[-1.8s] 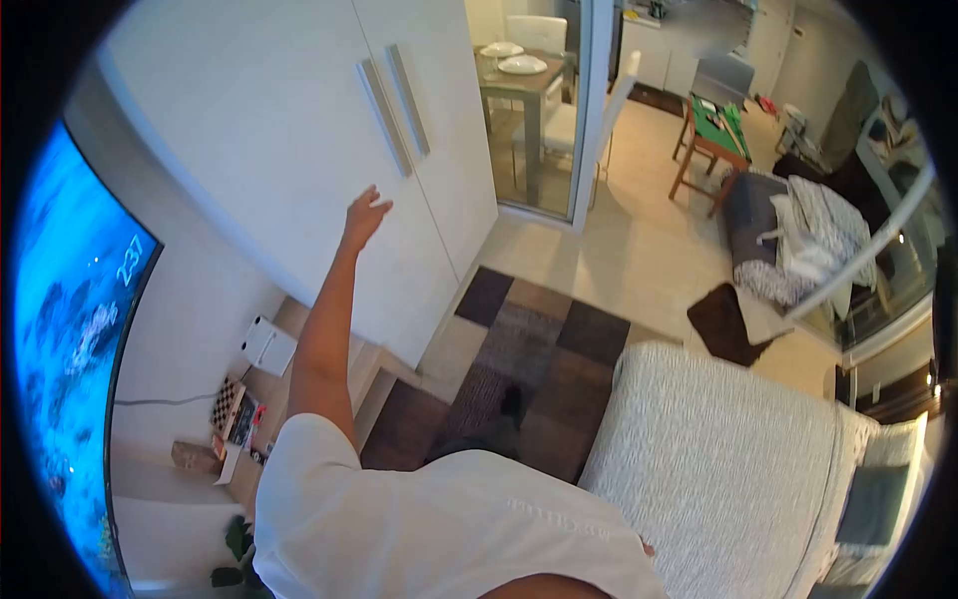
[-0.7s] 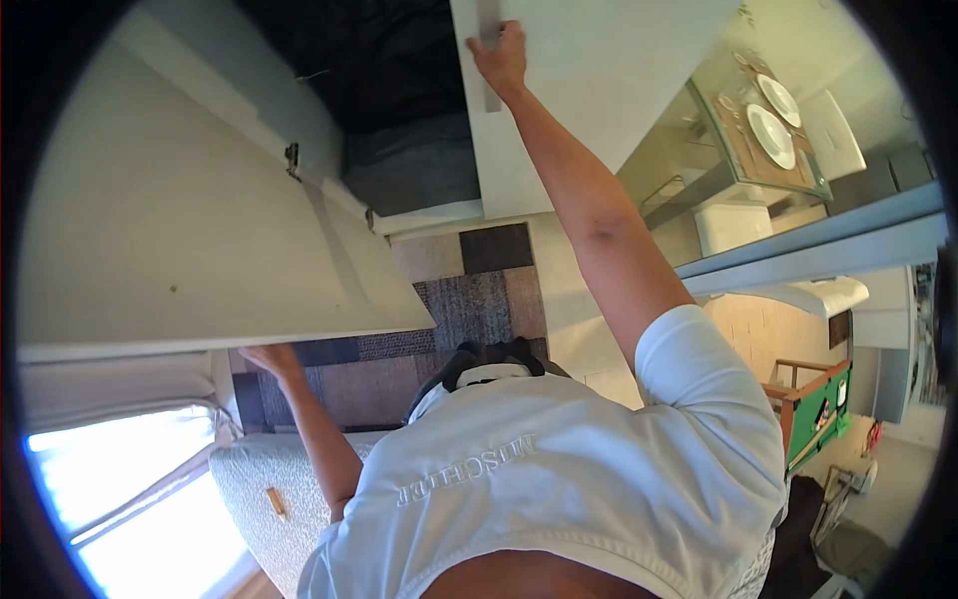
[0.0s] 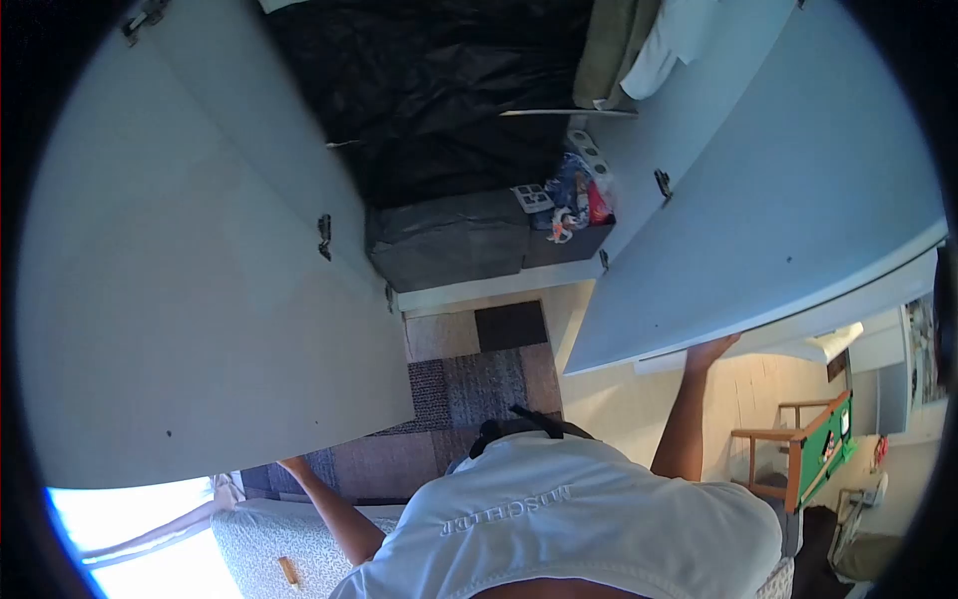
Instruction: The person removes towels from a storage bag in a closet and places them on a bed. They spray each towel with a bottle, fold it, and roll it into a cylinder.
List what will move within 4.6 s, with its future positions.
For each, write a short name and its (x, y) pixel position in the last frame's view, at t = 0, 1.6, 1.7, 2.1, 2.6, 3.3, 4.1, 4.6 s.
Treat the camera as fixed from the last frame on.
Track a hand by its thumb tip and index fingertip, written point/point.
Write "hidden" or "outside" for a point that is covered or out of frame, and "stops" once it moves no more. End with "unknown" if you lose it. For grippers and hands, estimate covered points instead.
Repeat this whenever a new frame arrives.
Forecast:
white wardrobe door: (195, 314) (319, 339) stops
white wardrobe door: (763, 225) (603, 279) stops
left hand: (274, 423)/(263, 420) (382, 227)/(381, 228) (383, 228)/(382, 228) (389, 229)/(387, 227) (406, 239)/(397, 228) (436, 252)/(436, 246) (435, 245)/(432, 242) (435, 222)/(431, 214)
right hand: (729, 314)/(729, 305) (528, 245)/(530, 241) (434, 235)/(434, 228) (391, 231)/(393, 230) (413, 229)/(415, 228) (514, 213)/(514, 210) (451, 206)/(446, 198) (459, 227)/(443, 212)

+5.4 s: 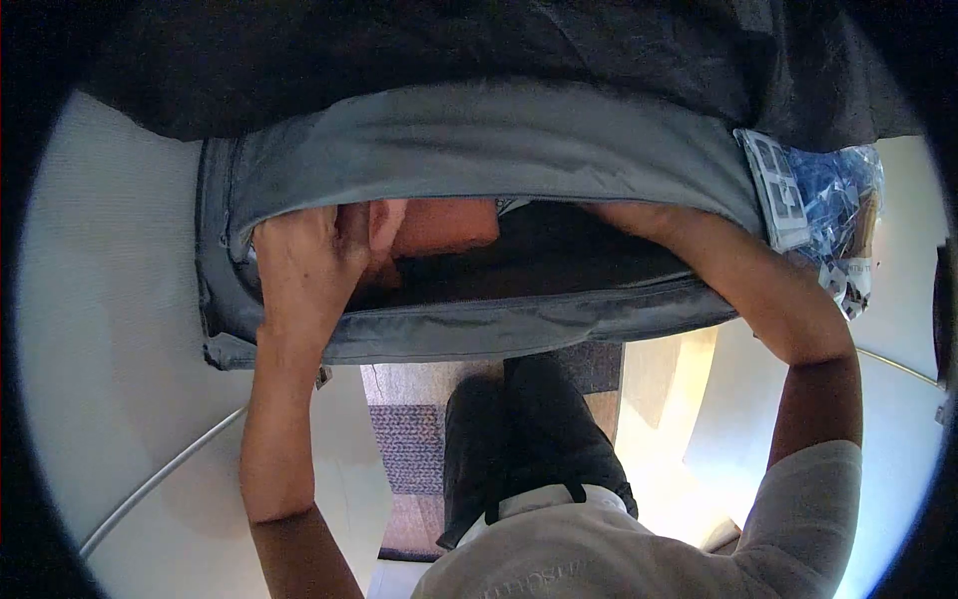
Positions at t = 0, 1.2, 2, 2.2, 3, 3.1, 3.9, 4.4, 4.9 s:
gray zippered storage bag: (479, 240) (471, 216) (468, 340) (414, 230) (493, 209) (497, 201) hidden hidden (521, 211)
peach bath towel: (442, 228) (408, 239) hidden (768, 456) (512, 478) stops
peach bath towel: (386, 225) (304, 212) (150, 400) (111, 511) (111, 511) (111, 511) hidden hidden (618, 433)
leaf-patterned folded linen: (249, 244) hidden hidden hidden (306, 202) (330, 182) hidden hidden hidden
left hand: (360, 196)/(350, 184) (304, 231)/(291, 213) (248, 264)/(250, 223) (317, 236)/(307, 198) (312, 180)/(305, 165) (319, 172)/(313, 162) unknown
right hand: (559, 184)/(555, 153) (448, 167)/(425, 188) unknown

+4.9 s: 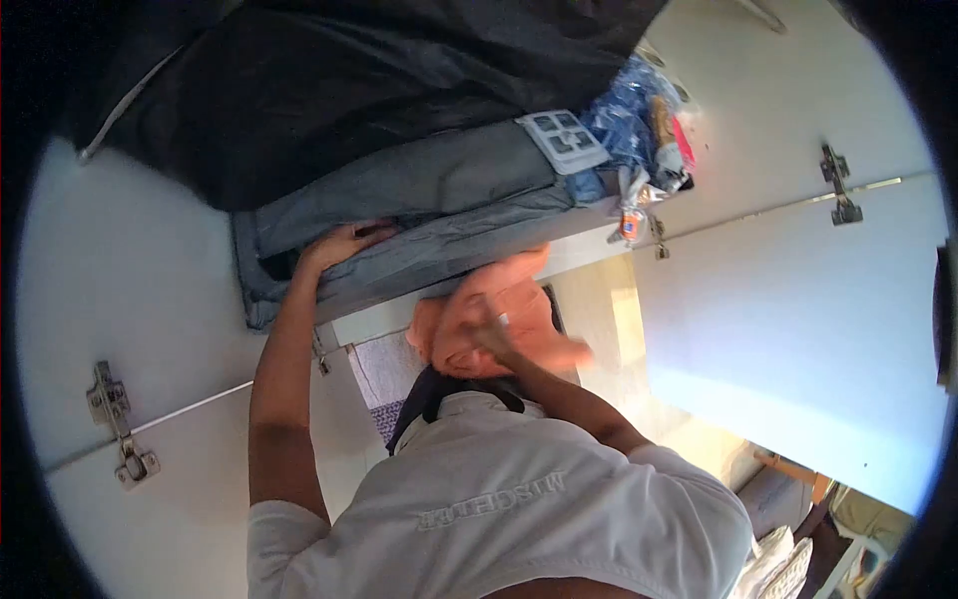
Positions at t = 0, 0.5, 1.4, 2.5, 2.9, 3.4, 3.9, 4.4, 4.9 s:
peach bath towel: (424, 326) hidden hidden hidden (488, 345) (625, 598) outside outside outside
peach bath towel: (501, 317) (517, 299) (517, 299) (429, 415) (443, 476) outside outside outside outside
left hand: (389, 236)/(385, 226) (572, 187)/(555, 182) (286, 270)/(278, 274) (419, 506)/(408, 501) (438, 548)/(431, 542) outside outside outside outside
right hand: (463, 323)/(465, 300) (592, 179)/(592, 177) (533, 240)/(531, 225) (495, 317)/(499, 278) (467, 358)/(456, 337) (605, 521)/(589, 481) outside unknown

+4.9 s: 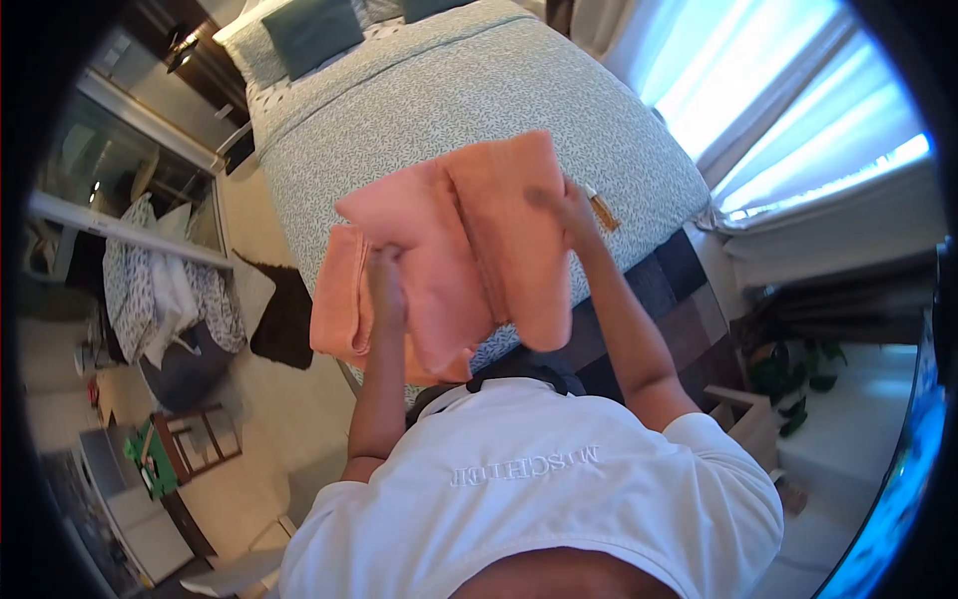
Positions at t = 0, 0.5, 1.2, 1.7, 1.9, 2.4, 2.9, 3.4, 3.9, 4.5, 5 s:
peach bath towel: (464, 247) (479, 231) (498, 109) (636, 8) (607, 7) outside (558, 46) (537, 125) (505, 148) (512, 143) (493, 50)
left hand: (401, 248)/(402, 233) (429, 292)/(426, 289) (408, 163)/(395, 157) (389, 63)/(379, 54) (345, 3)/outside (223, 2)/(214, 2) (379, 222)/(371, 212) (437, 258)/(435, 254) (375, 172)/(373, 171) (491, 108)/(484, 109) (412, 29)/(411, 31)
right hand: (528, 189)/(533, 172) (480, 235)/(475, 224) (526, 49)/(517, 34) outside outside outside (690, 26)/(685, 22) (664, 98)/(660, 95) (562, 76)/(559, 75) (599, 131)/(613, 138) (545, 9)/(539, 14)

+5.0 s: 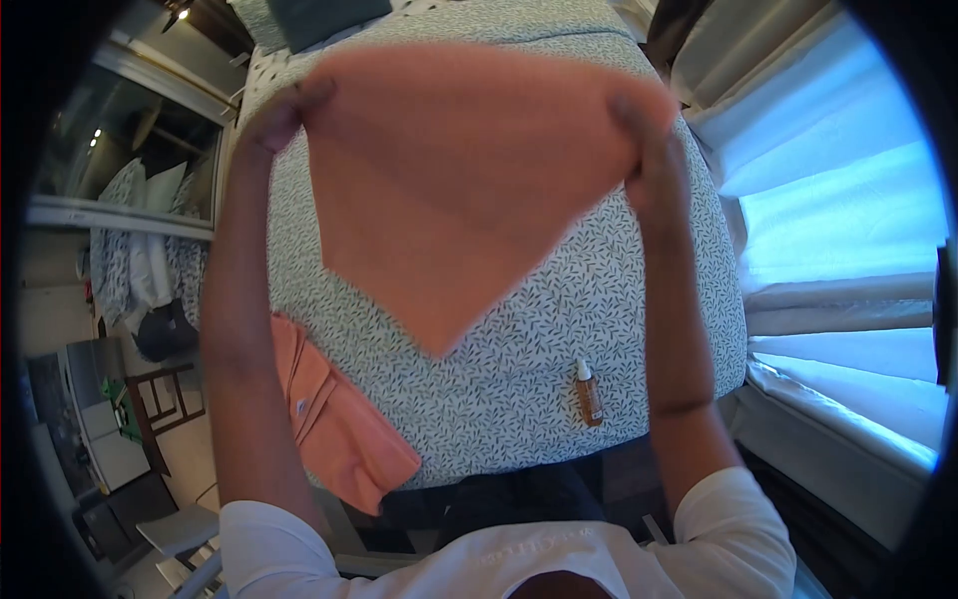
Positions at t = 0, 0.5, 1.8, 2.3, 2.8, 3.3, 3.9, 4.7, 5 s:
peach bath towel: (472, 172) (381, 128) (451, 269) (454, 243) (450, 257) (447, 233) (447, 208) (449, 184) (446, 182)
left hand: (327, 89)/(341, 82) (244, 232)/(258, 205) (459, 368)/(449, 347) (453, 326)/(458, 294) (441, 339)/(443, 305) (431, 289)/(438, 268) (435, 250)/(437, 224) (438, 203)/(435, 177) (434, 224)/(443, 227)
right hand: (627, 103)/(612, 100) (565, 211)/(582, 159) (504, 357)/(505, 320) (497, 309)/(501, 273) (514, 316)/(482, 292) (485, 288)/(458, 250) (479, 258)/(447, 216) (476, 215)/(450, 174) (470, 200)/(451, 173)

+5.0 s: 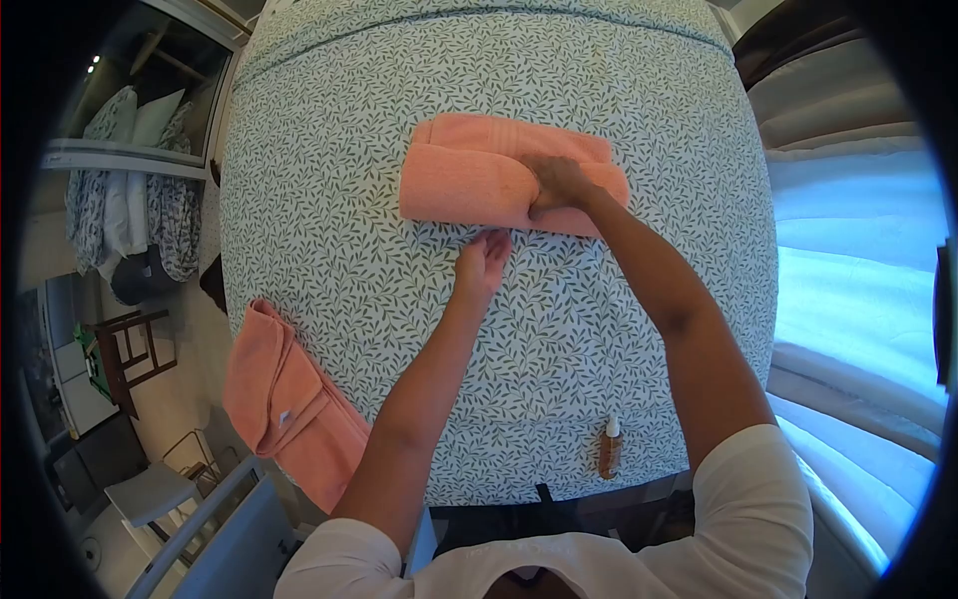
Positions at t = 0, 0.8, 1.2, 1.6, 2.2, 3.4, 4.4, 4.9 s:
peach bath towel: (509, 180) (472, 362) (484, 337) (476, 196) (475, 190) (456, 204) (428, 271) (428, 271)
peach bath towel: (295, 407) (295, 407) (295, 407) (295, 407) (295, 407) (295, 407) (303, 440) outside
amber spray bottle: (609, 449) (609, 449) (609, 449) (609, 449) (609, 449) (609, 449) (609, 449) (339, 573)
left hand: (480, 229)/(489, 233) (429, 327)/(466, 307) (435, 291)/(470, 277) (448, 217)/(465, 216) (488, 296)/(467, 257) (484, 293)/(433, 275) (325, 533)/(318, 521) outside
right hand: (537, 214)/(517, 168) (493, 379)/(491, 339) (501, 324)/(494, 296) (500, 183)/(513, 169) (500, 178)/(498, 180) (461, 203)/(492, 161) (549, 435)/(555, 400) (345, 580)/(320, 574)

